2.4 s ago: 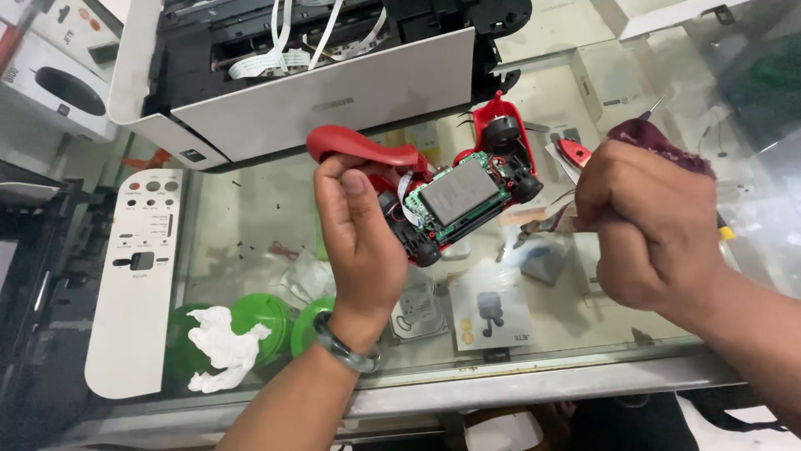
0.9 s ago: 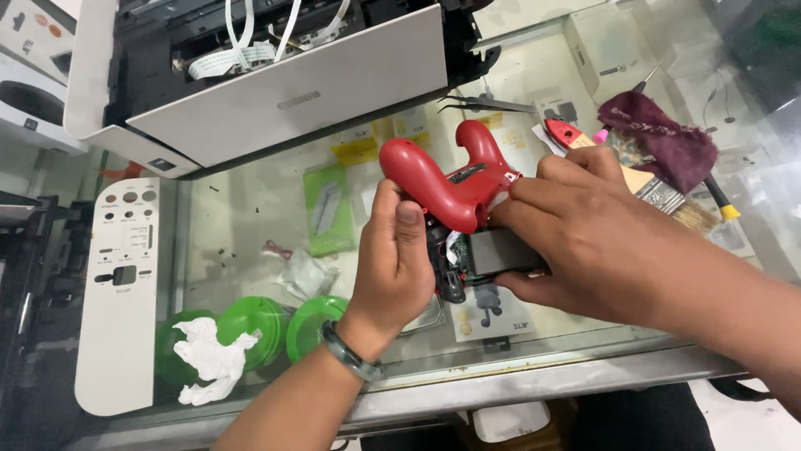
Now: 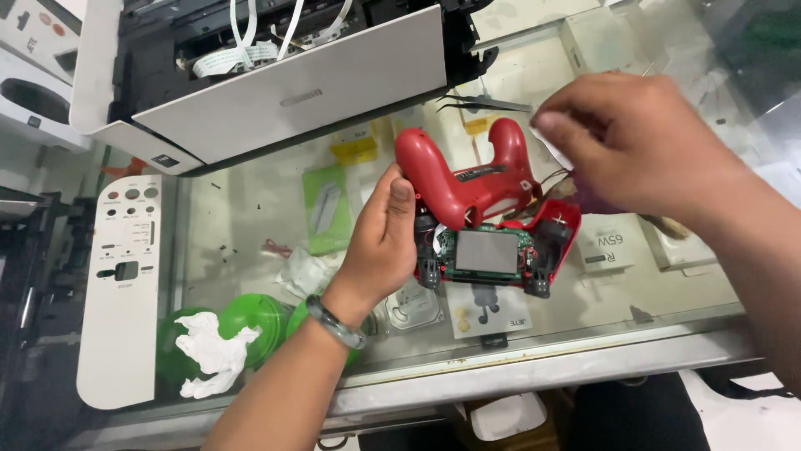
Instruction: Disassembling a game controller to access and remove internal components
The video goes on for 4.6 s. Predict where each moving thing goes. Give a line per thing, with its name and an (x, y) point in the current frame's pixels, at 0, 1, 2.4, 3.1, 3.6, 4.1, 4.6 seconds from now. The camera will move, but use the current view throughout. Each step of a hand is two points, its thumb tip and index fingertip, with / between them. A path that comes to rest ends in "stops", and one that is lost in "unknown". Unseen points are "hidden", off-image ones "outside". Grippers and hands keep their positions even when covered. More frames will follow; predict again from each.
red controller back shell: (473, 185) (496, 207) (611, 72) (516, 150) (514, 132) stops
red controller front shell: (513, 236) (509, 264) (525, 249) (505, 242) (471, 198) (448, 187) (463, 145)
controller circuit board assembly with battery: (487, 253) (499, 278) (502, 257) (484, 254) (458, 213) (440, 199) (452, 156)
left hand: (403, 183)/(441, 167) (423, 188)/(464, 219) (486, 248)/(458, 180) (423, 184)/(450, 180) (373, 161)/(400, 141) (336, 157)/(377, 133) (348, 155)/(424, 88)
right hand: (544, 122)/(541, 124) (530, 242)/(491, 186) (571, 139)/(581, 96) (590, 120)/(540, 122) (541, 132)/(514, 148) (523, 133)/(487, 182) (557, 108)/(511, 149)

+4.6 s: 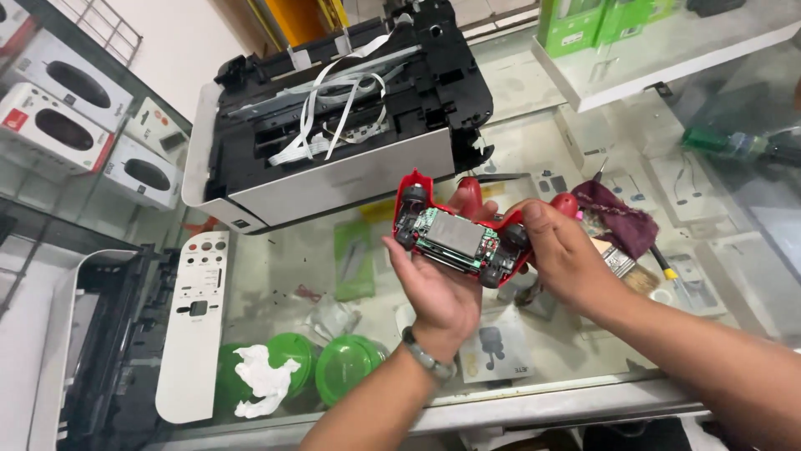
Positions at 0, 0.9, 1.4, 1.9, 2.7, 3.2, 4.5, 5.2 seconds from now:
red controller front shell: (463, 228) (446, 254) (446, 254) (450, 245) (449, 240) (452, 252) (463, 246) (468, 246)
controller circuit board assembly with battery: (456, 236) (465, 281) (466, 281) (470, 276) (473, 270) (472, 284) (482, 283) (489, 284)
left hand: (382, 235)/(435, 190) (388, 262)/(455, 233) (388, 258)/(454, 233) (392, 250)/(461, 238) (390, 253)/(464, 236) (389, 259)/(466, 247) (403, 251)/(474, 241) (408, 254)/(472, 244)
right hand: (529, 204)/(500, 229) (468, 310)/(483, 259) (465, 308)/(489, 264) (477, 305)/(492, 258) (477, 303)/(475, 243) (472, 316)/(482, 250) (477, 321)/(485, 254) (484, 321)/(493, 260)

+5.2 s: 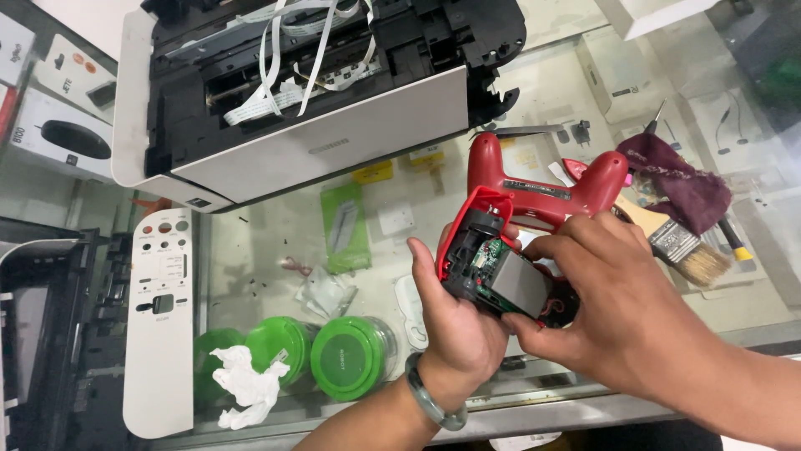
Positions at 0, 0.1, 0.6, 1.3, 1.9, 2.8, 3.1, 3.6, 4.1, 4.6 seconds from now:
red controller front shell: (491, 232) (490, 232) (500, 247) (519, 232) (519, 222) (520, 198) (525, 197) (536, 220) stops
controller circuit board assembly with battery: (518, 282) (518, 282) (531, 265) (548, 239) (556, 236) (558, 245) (565, 245) (571, 238) stops
left hand: (412, 243)/(496, 229) (409, 244)/(502, 235) (415, 260)/(498, 199) (527, 263)/(530, 218) (531, 263)/(532, 222) (505, 272)/(508, 206) (532, 287)/(512, 195) (538, 285)/(505, 175) (541, 287)/(510, 182) (542, 272)/(511, 185)
right hand: (510, 325)/(523, 249) (509, 325)/(524, 250) (529, 315)/(536, 249) (552, 282)/(556, 232) (558, 280)/(557, 221) (549, 288)/(564, 217) (554, 290)/(572, 217) (565, 282)/(576, 229) (574, 284)/(583, 241) (566, 271)/(578, 235)

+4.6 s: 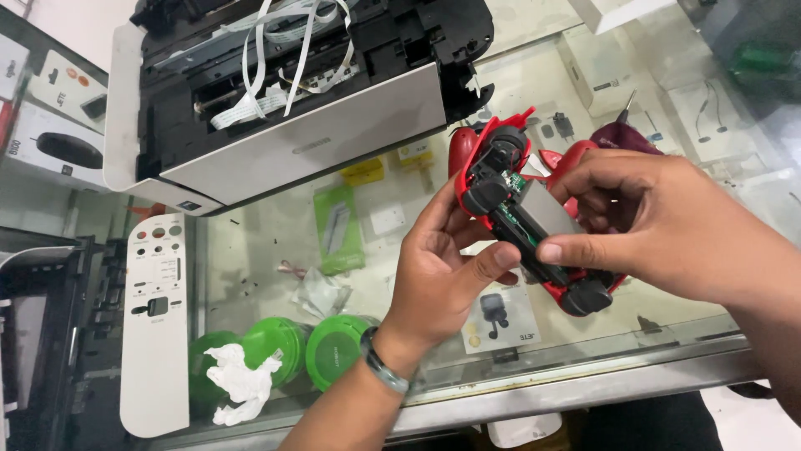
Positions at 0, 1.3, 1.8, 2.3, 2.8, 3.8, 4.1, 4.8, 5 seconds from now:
red controller front shell: (511, 207) (491, 250) (390, 173) (399, 180) (419, 187) (479, 213) (470, 210) (484, 188) (476, 191)
controller circuit board assembly with battery: (543, 218) (526, 263) (395, 171) (403, 177) (425, 180) (461, 227) (466, 213) (475, 183) (467, 189)
left hand: (514, 252)/(486, 173) (444, 203)/(475, 188) (296, 179)/(310, 156) (296, 179)/(314, 148) (320, 177)/(341, 143) (480, 239)/(446, 168) (357, 178)/(349, 138) (449, 227)/(402, 150) (441, 243)/(404, 167)
right hand: (543, 254)/(553, 218) (536, 312)/(514, 228) (586, 148)/(591, 117) (484, 275)/(488, 255) (526, 176)/(512, 160) (517, 174)/(483, 182) (530, 164)/(487, 175) (557, 125)/(514, 136) (545, 135)/(508, 137)

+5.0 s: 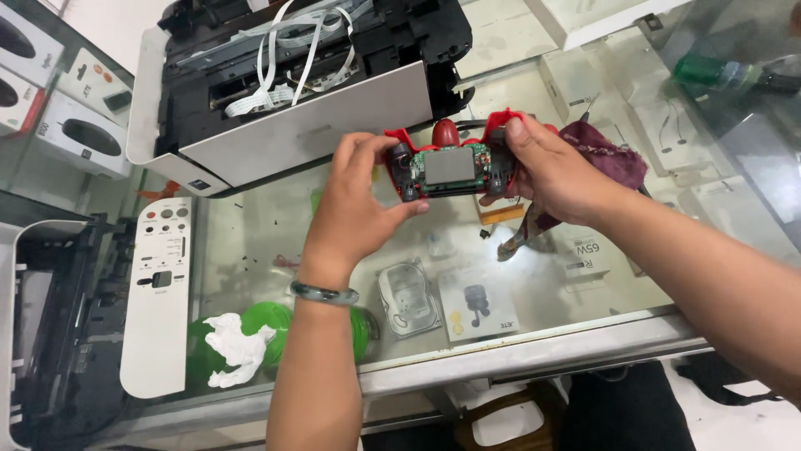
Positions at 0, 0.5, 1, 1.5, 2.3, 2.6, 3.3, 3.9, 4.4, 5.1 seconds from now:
red controller front shell: (453, 160) (439, 206) (440, 208) (443, 208) (439, 213) (439, 213) (439, 213) (439, 213) (439, 213) (430, 210)
controller circuit board assembly with battery: (448, 167) (437, 206) (439, 206) (441, 207) (443, 197) (443, 189) (438, 176) (406, 148) (390, 132) (380, 125)
left hand: (425, 214)/(394, 145) (412, 254)/(386, 191) (389, 196)/(385, 193) (392, 191)/(384, 193) (392, 177)/(383, 181) (390, 166)/(382, 164) (377, 151)/(389, 140) (335, 138)/(345, 123) (316, 135)/(327, 119) (302, 135)/(316, 115)
right hand: (513, 121)/(484, 125) (483, 170)/(477, 147) (490, 172)/(489, 164) (492, 175)/(490, 171) (495, 165)/(491, 160) (500, 154)/(496, 150) (507, 142)/(502, 138) (496, 237)/(510, 239) (500, 188)/(475, 193) (477, 218)/(464, 227)

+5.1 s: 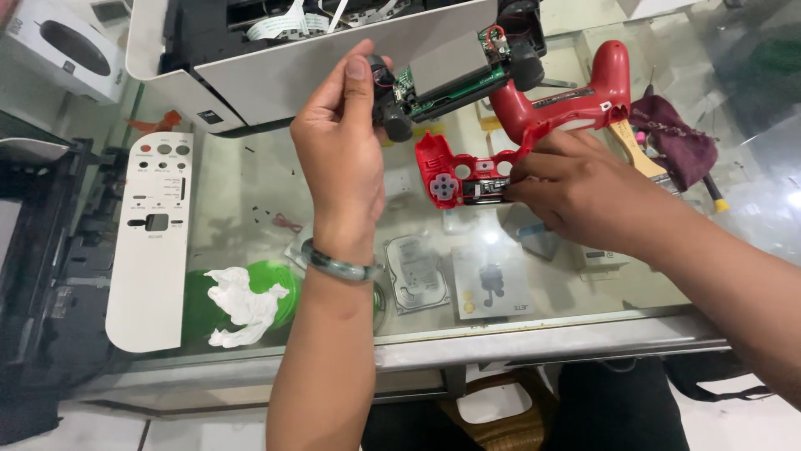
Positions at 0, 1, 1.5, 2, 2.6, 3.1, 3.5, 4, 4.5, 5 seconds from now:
left hand: (358, 64)/(370, 45) (367, 65)/(379, 48) stops
right hand: (528, 191)/(513, 200) (540, 203)/(534, 195) (524, 210)/(514, 194) (531, 211)/(525, 205) (525, 205)/(519, 201) (526, 205)/(519, 201) (522, 207)/(524, 197) (554, 211)/(546, 203) (551, 193)/(528, 200) (517, 193)/(496, 185)

